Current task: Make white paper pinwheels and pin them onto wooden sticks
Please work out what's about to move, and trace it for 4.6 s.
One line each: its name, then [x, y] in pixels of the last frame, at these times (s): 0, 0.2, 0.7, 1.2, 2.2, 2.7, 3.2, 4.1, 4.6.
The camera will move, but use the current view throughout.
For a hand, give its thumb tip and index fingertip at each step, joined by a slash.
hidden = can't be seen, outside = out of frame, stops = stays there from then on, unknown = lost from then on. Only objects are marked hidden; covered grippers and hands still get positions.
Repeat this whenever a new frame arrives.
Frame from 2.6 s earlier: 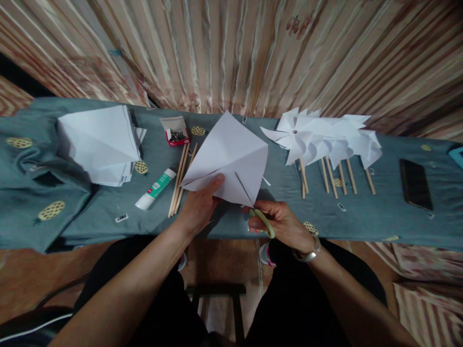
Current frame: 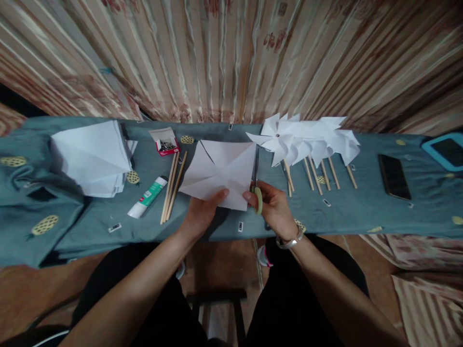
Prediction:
white paper square with diagonal cuts: [221, 173] [200, 154] [210, 161] [208, 162] [213, 166] [216, 170] [218, 172] [219, 173] [206, 171]
green-handled scissors: [256, 187] [249, 214] [245, 217] [243, 215] [242, 214] [243, 213] [243, 214] [243, 214] [283, 187]
left hand: [229, 188]/[225, 177] [209, 174]/[203, 164] [217, 180]/[210, 168] [215, 180]/[210, 171] [221, 184]/[215, 175] [222, 187]/[217, 178] [225, 191]/[221, 183] [226, 193]/[221, 185] [211, 193]/[204, 181]
right hand: [241, 198]/[245, 193] [239, 227]/[238, 221] [236, 231]/[235, 228] [234, 230]/[236, 226] [232, 233]/[233, 223] [231, 234]/[232, 222] [230, 232]/[229, 223] [228, 228]/[232, 226] [279, 192]/[266, 189]

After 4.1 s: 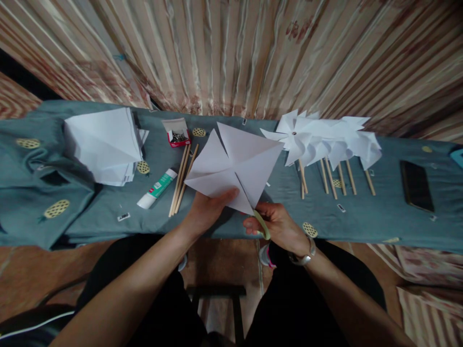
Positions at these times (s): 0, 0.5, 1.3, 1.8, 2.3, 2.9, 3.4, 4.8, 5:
white paper square with diagonal cuts: [232, 168] [218, 165] [267, 152] [208, 140] [220, 143] [219, 144] [225, 151] [234, 160] [234, 160]
green-handled scissors: [255, 213] [301, 187] [320, 168] [263, 216] [259, 213] stops
left hand: [239, 189]/[233, 181] [222, 188]/[215, 176] [256, 194]/[256, 190] [227, 165]/[220, 151] [237, 173]/[227, 156] [236, 174]/[229, 156] [240, 180]/[231, 166] [244, 189]/[238, 181] [245, 189]/[238, 181]
right hand: [240, 227]/[242, 224] [298, 193]/[281, 189] [289, 171]/[293, 170] [264, 231]/[248, 224] [255, 229]/[246, 222] [247, 226]/[246, 221] [243, 228]/[243, 218] [241, 222]/[244, 219] [241, 220]/[243, 220]

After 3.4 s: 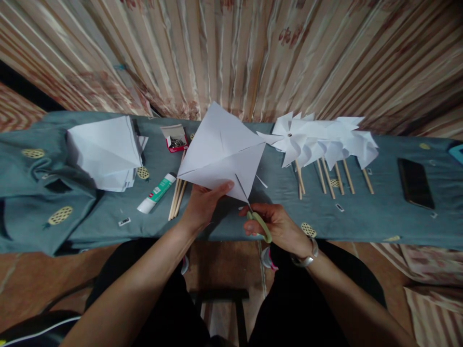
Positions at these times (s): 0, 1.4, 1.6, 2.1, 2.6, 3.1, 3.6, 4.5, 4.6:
white paper square with diagonal cuts: [222, 155] [231, 163] [230, 163] [231, 165] [226, 165] [234, 177] stops
green-handled scissors: [252, 211] [253, 213] [253, 213] [254, 213] [277, 200] [294, 195] [280, 199] hidden hidden
left hand: [236, 183]/[227, 169] [240, 191]/[235, 184] [241, 192]/[234, 184] [242, 193]/[236, 186] [236, 183]/[230, 175] [247, 208]/[251, 202] [242, 199]/[243, 182] stops
right hand: [240, 230]/[241, 220] [237, 224]/[241, 221] [237, 222]/[240, 222] [238, 220]/[241, 221] [274, 211]/[280, 194] [294, 201]/[301, 197] [282, 201]/[286, 201] [254, 179]/[247, 169] [257, 177]/[248, 170]

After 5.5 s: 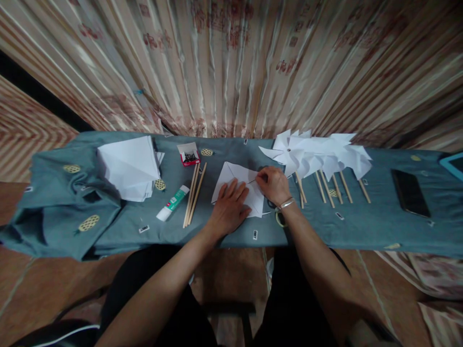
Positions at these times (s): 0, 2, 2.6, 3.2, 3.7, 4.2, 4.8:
green and white glue stick: [173, 203] [173, 203] [264, 170] [253, 180] [257, 179] [245, 189] [265, 178]
right hand: [259, 177]/[257, 178] [187, 202]/[179, 201] [249, 169]/[251, 171] [243, 185]/[245, 180] [244, 186]/[246, 183] [241, 195]/[243, 187] [261, 173]/[264, 176]

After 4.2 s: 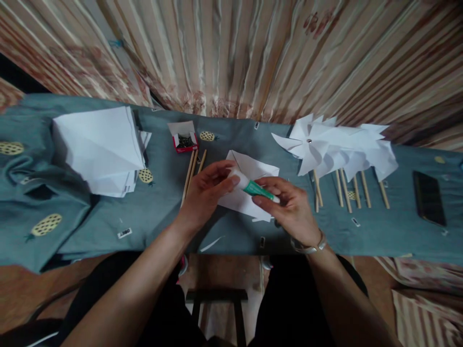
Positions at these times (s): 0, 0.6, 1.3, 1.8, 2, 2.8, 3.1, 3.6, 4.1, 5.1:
green and white glue stick: [255, 189] [279, 175] [268, 171] [269, 171] [265, 172] [258, 175] [262, 176] [267, 174] [286, 167] [263, 184]
left hand: [243, 181]/[240, 170] [247, 197]/[246, 190] [251, 205]/[251, 200] [251, 206]/[251, 200] [251, 206]/[251, 199] [251, 208]/[253, 197] [251, 207]/[251, 198] [251, 207]/[252, 200] [251, 206]/[251, 201] [248, 195]/[243, 180]
right hand: [252, 199]/[254, 187] [279, 170]/[279, 174] [257, 174]/[262, 174] [260, 172]/[265, 173] [253, 176]/[261, 174] [247, 182]/[254, 176] [250, 183]/[258, 179] [254, 180]/[261, 176] [278, 170]/[279, 165] [275, 182]/[264, 181]

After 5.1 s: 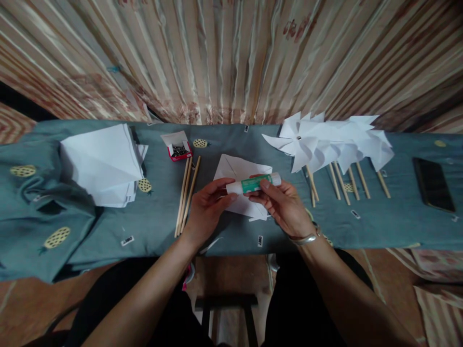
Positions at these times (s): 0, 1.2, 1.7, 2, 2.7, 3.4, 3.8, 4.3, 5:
white paper square with diagonal cuts: [242, 184] [242, 184] [242, 184] [242, 184] [241, 184] [240, 198] stops
green and white glue stick: [253, 184] [147, 214] [155, 200] stops
left hand: [239, 195]/[234, 182] [150, 234]/[140, 221] [148, 211]/[141, 199] [193, 220]/[196, 208] [238, 213]/[239, 214] [233, 228]/[237, 228] [237, 232]/[244, 220] stops
right hand: [261, 181]/[254, 180] [241, 224]/[236, 211] [271, 212]/[266, 200] [275, 214]/[267, 200] [272, 217]/[259, 198] [256, 222]/[254, 215] [251, 214]/[248, 217] [249, 213]/[248, 216] [247, 211]/[246, 214]

